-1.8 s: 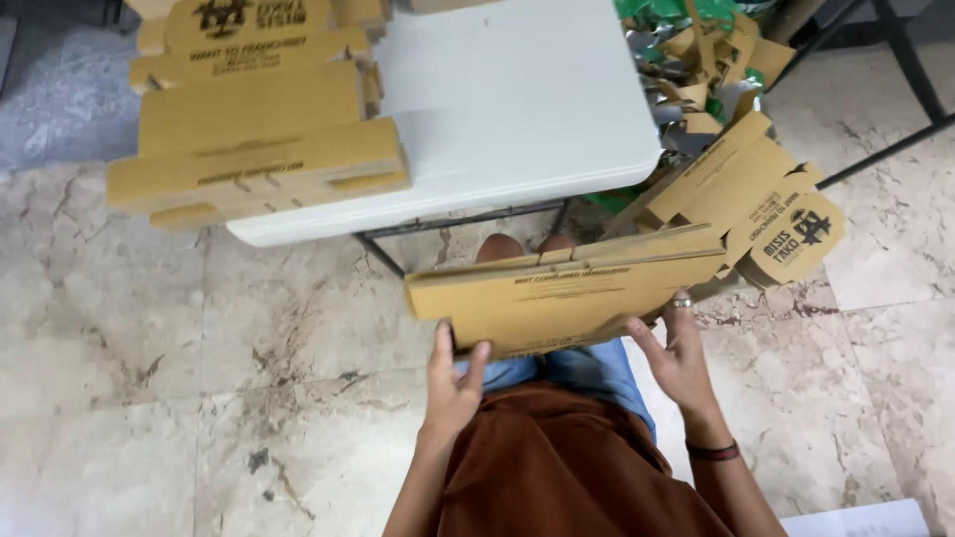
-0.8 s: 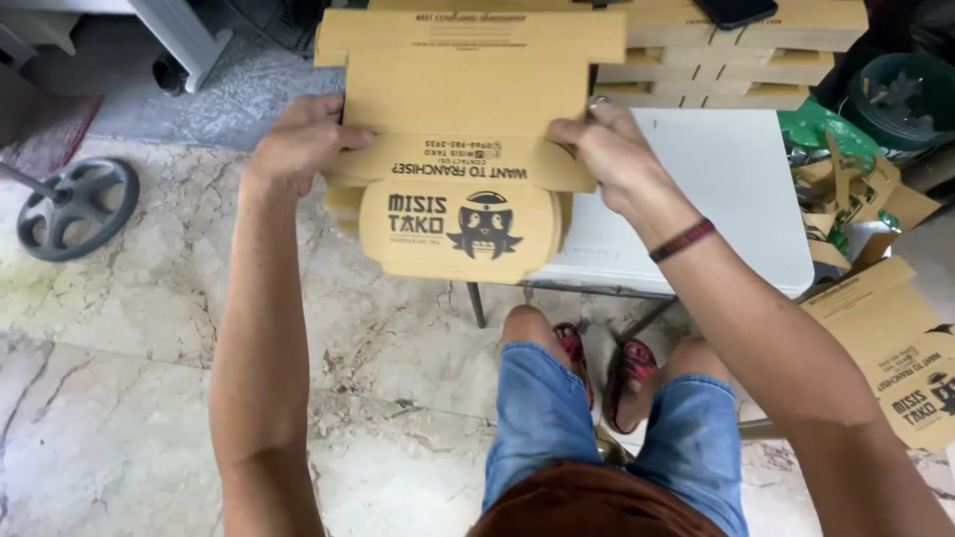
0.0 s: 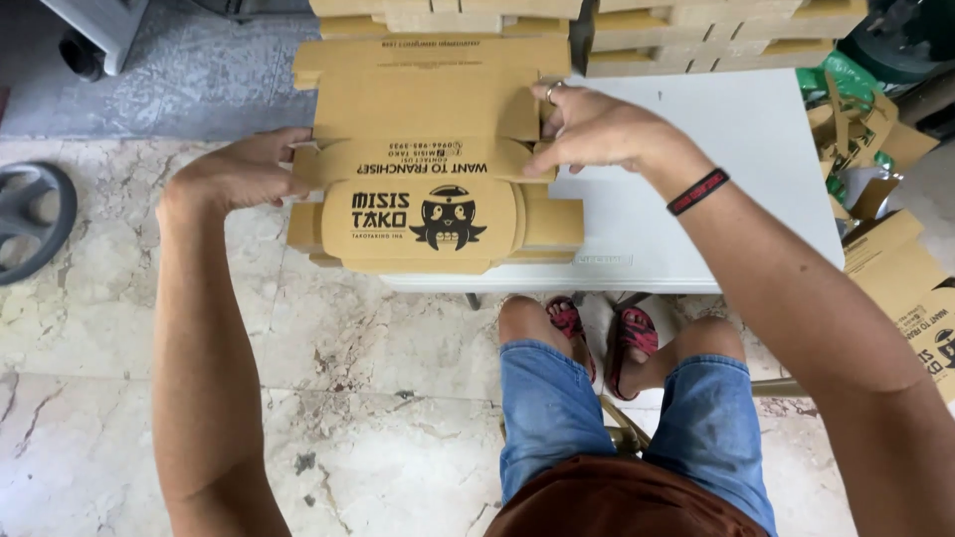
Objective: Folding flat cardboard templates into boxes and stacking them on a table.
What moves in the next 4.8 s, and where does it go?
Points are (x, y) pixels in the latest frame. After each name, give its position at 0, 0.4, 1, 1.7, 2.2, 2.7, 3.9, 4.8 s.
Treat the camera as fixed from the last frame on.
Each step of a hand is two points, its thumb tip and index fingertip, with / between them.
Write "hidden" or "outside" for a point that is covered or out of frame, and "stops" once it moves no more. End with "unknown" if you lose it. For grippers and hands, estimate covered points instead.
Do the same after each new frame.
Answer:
bundle of flat cardboard box templates: (425, 149) (430, 144) (430, 111) (432, 114) (441, 120) (455, 145) stops
thick bundle of flat cardboard box templates: (913, 298) (913, 298) (913, 298) (913, 298) (913, 298) (913, 298) (894, 307) outside
left hand: (303, 200)/(325, 144) (308, 195)/(315, 148) (319, 175)/(325, 122) (271, 182)/(292, 83) (452, 239)/(444, 214) (504, 386)/(527, 359) (825, 298)/(807, 269) (855, 288)/(827, 255)
right hand: (525, 178)/(532, 86) (576, 172)/(520, 105) (571, 160)/(533, 100) (547, 160)/(535, 89) (553, 165)/(540, 90) (841, 226)/(826, 270) (942, 368)/(951, 386) outside

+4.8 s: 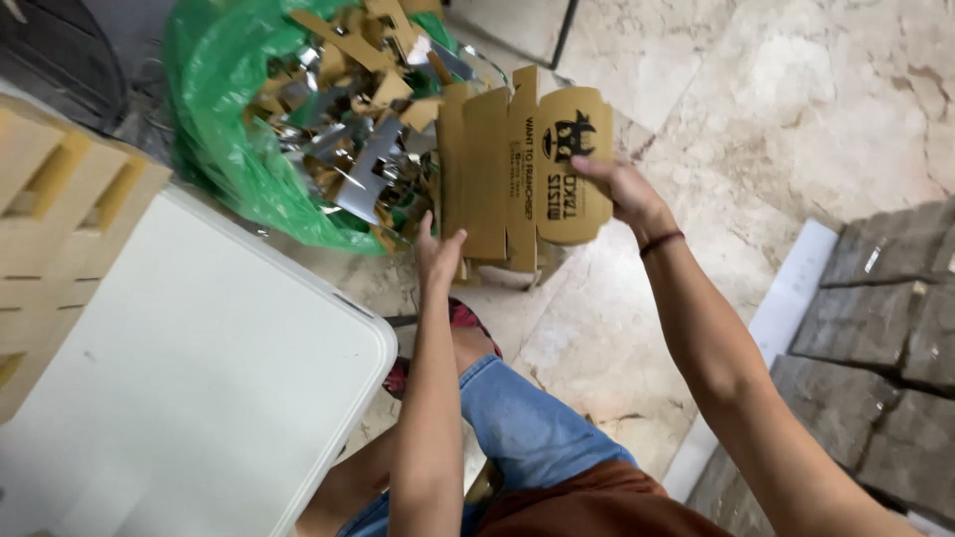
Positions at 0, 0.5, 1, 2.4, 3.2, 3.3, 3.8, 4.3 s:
thick bundle of flat cardboard box templates: (515, 172) (595, 311) (477, 517) outside outside outside outside outside
left hand: (463, 226)/(429, 211) (521, 332)/(507, 321) outside outside outside outside outside outside
right hand: (564, 149)/(566, 141) (697, 314)/(695, 308) (590, 434)/(597, 347) outside outside outside outside outside

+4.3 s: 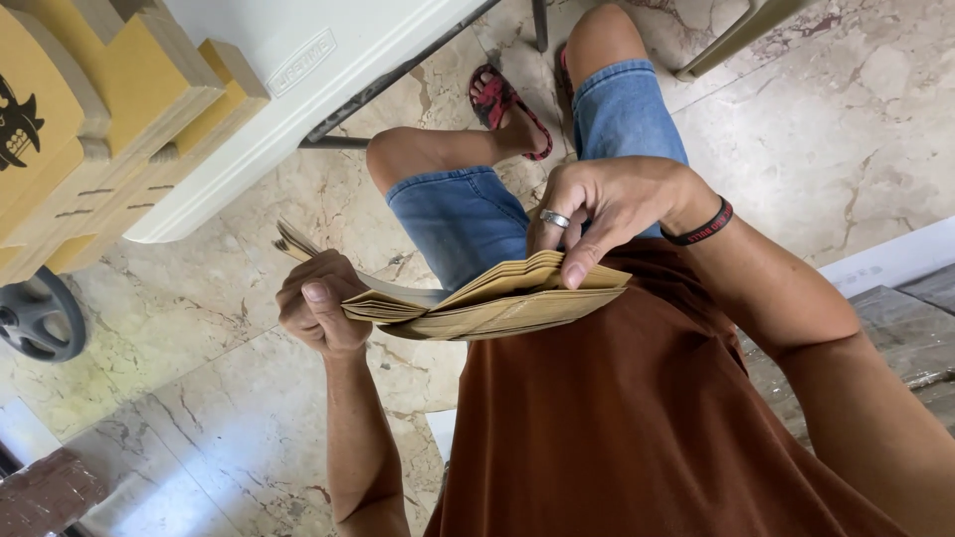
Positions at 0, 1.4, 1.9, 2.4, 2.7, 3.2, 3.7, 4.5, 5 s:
thick bundle of flat cardboard box templates: (477, 303) (464, 291) (469, 289) (461, 292) (473, 287) (473, 290) (477, 288) (467, 285) (463, 297)
left hand: (312, 285)/(356, 317) (308, 293)/(348, 322) (305, 287)/(350, 311) (312, 285)/(346, 316) (311, 289)/(337, 329) (311, 292)/(347, 328) (312, 291)/(336, 329) (312, 287)/(336, 326) (303, 300)/(354, 330)
right hand: (566, 283)/(537, 277) (539, 278)/(508, 266) (540, 251)/(502, 262) (552, 327)/(504, 270) (553, 321)/(505, 268) (558, 319)/(511, 270) (533, 257)/(496, 260) (551, 321)/(499, 273) (530, 262)/(495, 274)

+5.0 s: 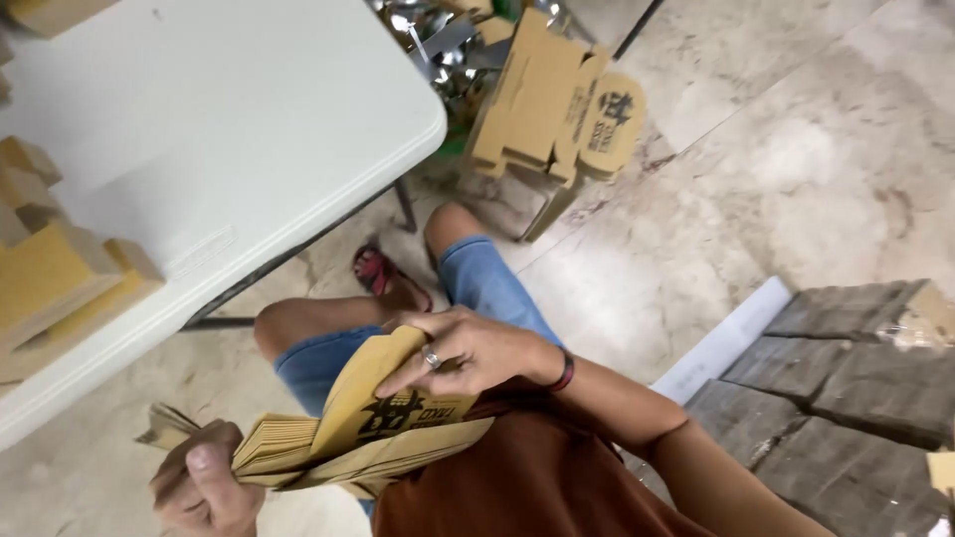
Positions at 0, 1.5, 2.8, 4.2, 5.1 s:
thick bundle of flat cardboard box templates: (358, 425) (361, 412) (357, 411) stops
left hand: (200, 456)/(247, 490) (201, 463)/(237, 494) (209, 455)/(231, 494) (214, 445)/(226, 494) (218, 443)/(234, 488)
right hand: (411, 383)/(383, 395) (433, 438)/(376, 384) (426, 454)/(364, 402) (419, 457)/(359, 402) (398, 398)/(348, 407)

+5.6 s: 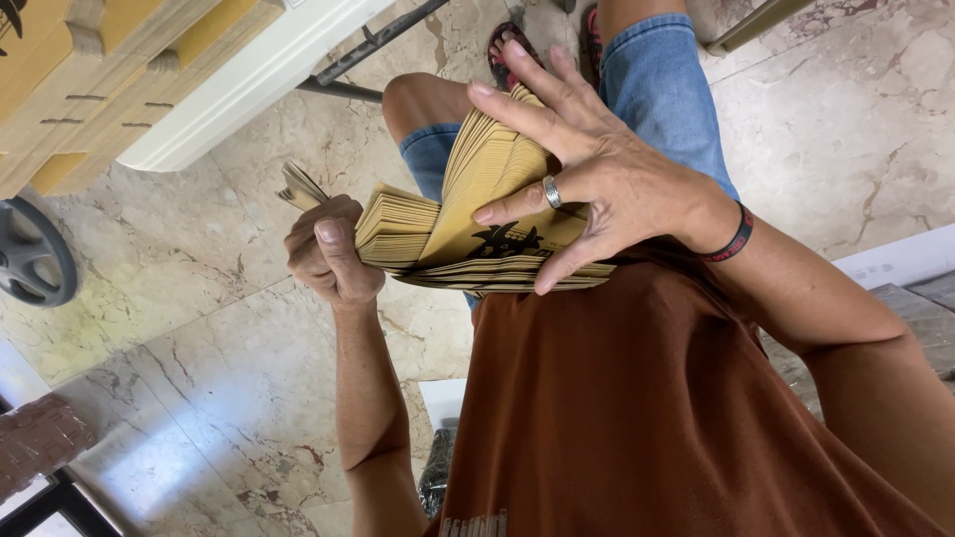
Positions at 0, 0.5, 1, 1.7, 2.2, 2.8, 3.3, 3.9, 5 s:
thick bundle of flat cardboard box templates: (477, 213) (478, 210) (489, 158) (480, 166) (482, 186) (489, 179) (477, 152) outside outside
thin bunch of flat cardboard box templates: hidden hidden (477, 240) (606, 216) outside outside stops
left hand: (329, 219)/(346, 264) (332, 218)/(346, 263) (411, 145)/(409, 138) (398, 168)/(380, 103) (419, 167)/(409, 151) (455, 163)/(447, 117) (380, 213)/(368, 157) unknown
right hand: (531, 294)/(473, 219) (517, 239)/(483, 199) (520, 244)/(552, 222) (947, 218)/(866, 179) outside outside (681, 126)/(614, 116) unknown

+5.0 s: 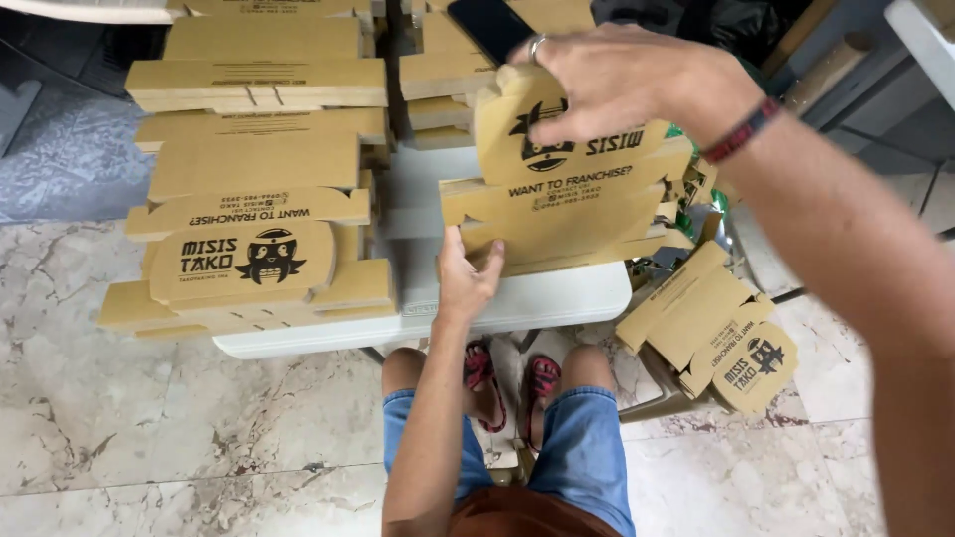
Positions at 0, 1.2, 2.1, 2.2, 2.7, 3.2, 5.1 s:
thick bundle of flat cardboard box templates: (575, 179) (567, 249) (251, 223) (251, 223) (255, 214) (272, 215) (286, 182)
left hand: (503, 240)/(484, 231) (418, 407)/(428, 367) (108, 147)/(96, 95) (87, 174)/(79, 125) (99, 257)/(135, 183) (145, 265)/(154, 241) (183, 228)/(187, 199)
right hand: (529, 144)/(516, 61) (693, 245)/(724, 296) (266, 398)/(300, 432) (344, 426)/(347, 428) (359, 234)/(364, 199) (358, 229)/(366, 198) unknown

